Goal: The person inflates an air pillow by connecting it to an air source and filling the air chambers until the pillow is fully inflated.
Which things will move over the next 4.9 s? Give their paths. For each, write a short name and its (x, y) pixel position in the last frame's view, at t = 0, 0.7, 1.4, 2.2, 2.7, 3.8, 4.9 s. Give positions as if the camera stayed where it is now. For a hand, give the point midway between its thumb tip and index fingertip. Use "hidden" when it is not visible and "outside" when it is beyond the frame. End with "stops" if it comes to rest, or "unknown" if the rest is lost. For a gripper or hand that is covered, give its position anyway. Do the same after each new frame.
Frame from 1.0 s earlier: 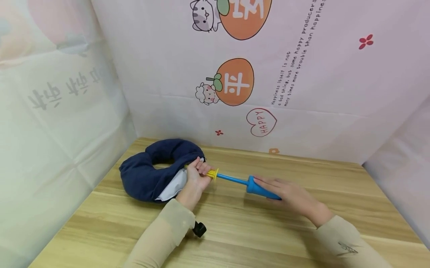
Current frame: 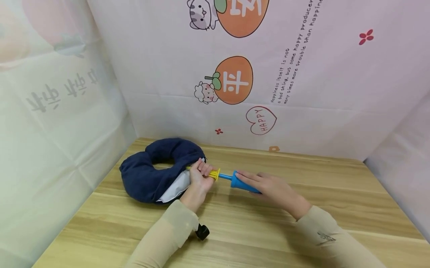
blue hand pump with yellow nozzle: (242, 182) (248, 184) (259, 186) (235, 182) (264, 187) (229, 180) (251, 185)
right hand: (247, 185) (254, 187) (266, 189) (241, 185) (271, 189) (235, 184) (258, 189)

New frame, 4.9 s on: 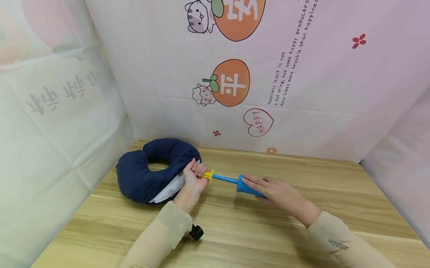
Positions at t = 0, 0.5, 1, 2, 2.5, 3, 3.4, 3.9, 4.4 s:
blue hand pump with yellow nozzle: (248, 186) (227, 183) (252, 186) (238, 184) (242, 184) (264, 188) (247, 184) (231, 181) (256, 185)
right hand: (255, 190) (233, 187) (259, 191) (244, 187) (248, 188) (270, 190) (252, 187) (237, 186) (262, 190)

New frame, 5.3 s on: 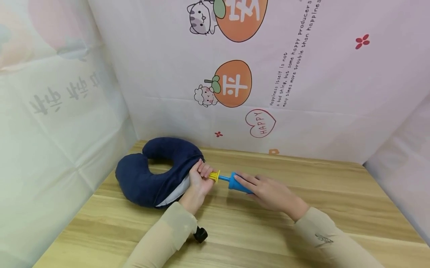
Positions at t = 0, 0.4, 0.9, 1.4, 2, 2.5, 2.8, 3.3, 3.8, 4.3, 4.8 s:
blue hand pump with yellow nozzle: (240, 183) (233, 181) (255, 185) (258, 186) (232, 182) (244, 182) (260, 186) (260, 184) (235, 181) (239, 182) (265, 187)
right hand: (246, 187) (239, 185) (261, 189) (265, 190) (238, 186) (251, 187) (266, 189) (266, 188) (239, 185) (245, 186) (272, 190)

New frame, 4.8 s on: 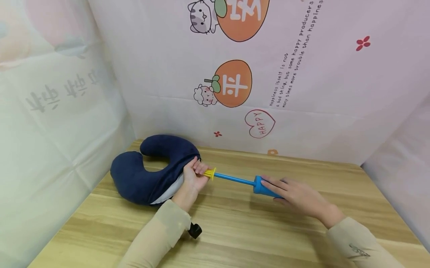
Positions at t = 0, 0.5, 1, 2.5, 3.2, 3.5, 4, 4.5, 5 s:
blue hand pump with yellow nozzle: (264, 188) (253, 186) (229, 180) (254, 187) (232, 183) (229, 183) (249, 184) (263, 189) (242, 184)
right hand: (271, 191) (257, 190) (232, 185) (258, 190) (235, 187) (233, 187) (254, 189) (270, 192) (245, 188)

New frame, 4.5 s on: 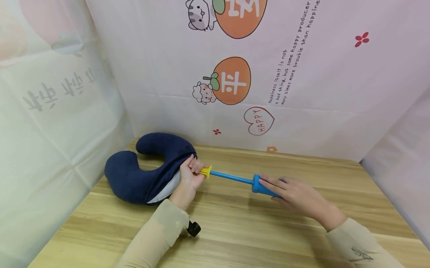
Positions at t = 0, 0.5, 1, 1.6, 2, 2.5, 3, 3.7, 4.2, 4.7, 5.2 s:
navy U-shaped neck pillow: (151, 177) (153, 180) (155, 181) (156, 180) (157, 180) (158, 181) (159, 180) (167, 181) stops
blue hand pump with yellow nozzle: (263, 186) (241, 182) (229, 179) (232, 177) (231, 179) (232, 177) (236, 174) (243, 175) stops
left hand: (196, 160) (199, 163) (202, 162) (207, 157) (207, 157) (205, 162) (204, 166) (202, 165) (205, 167) (199, 164) (200, 166)
right hand: (269, 189) (245, 186) (231, 183) (228, 180) (226, 181) (228, 179) (232, 176) (239, 177) stops

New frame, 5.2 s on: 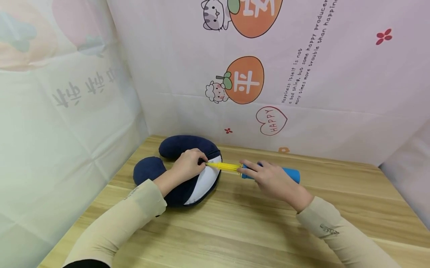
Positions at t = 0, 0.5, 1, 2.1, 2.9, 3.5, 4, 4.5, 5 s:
blue hand pump with yellow nozzle: (255, 172) (256, 162) (256, 158) (256, 159) (254, 155) (255, 153) (264, 156) (279, 165) (312, 177)
right hand: (250, 174) (250, 166) (252, 166) (252, 167) (252, 163) (255, 162) (259, 157) (277, 161) (305, 164)

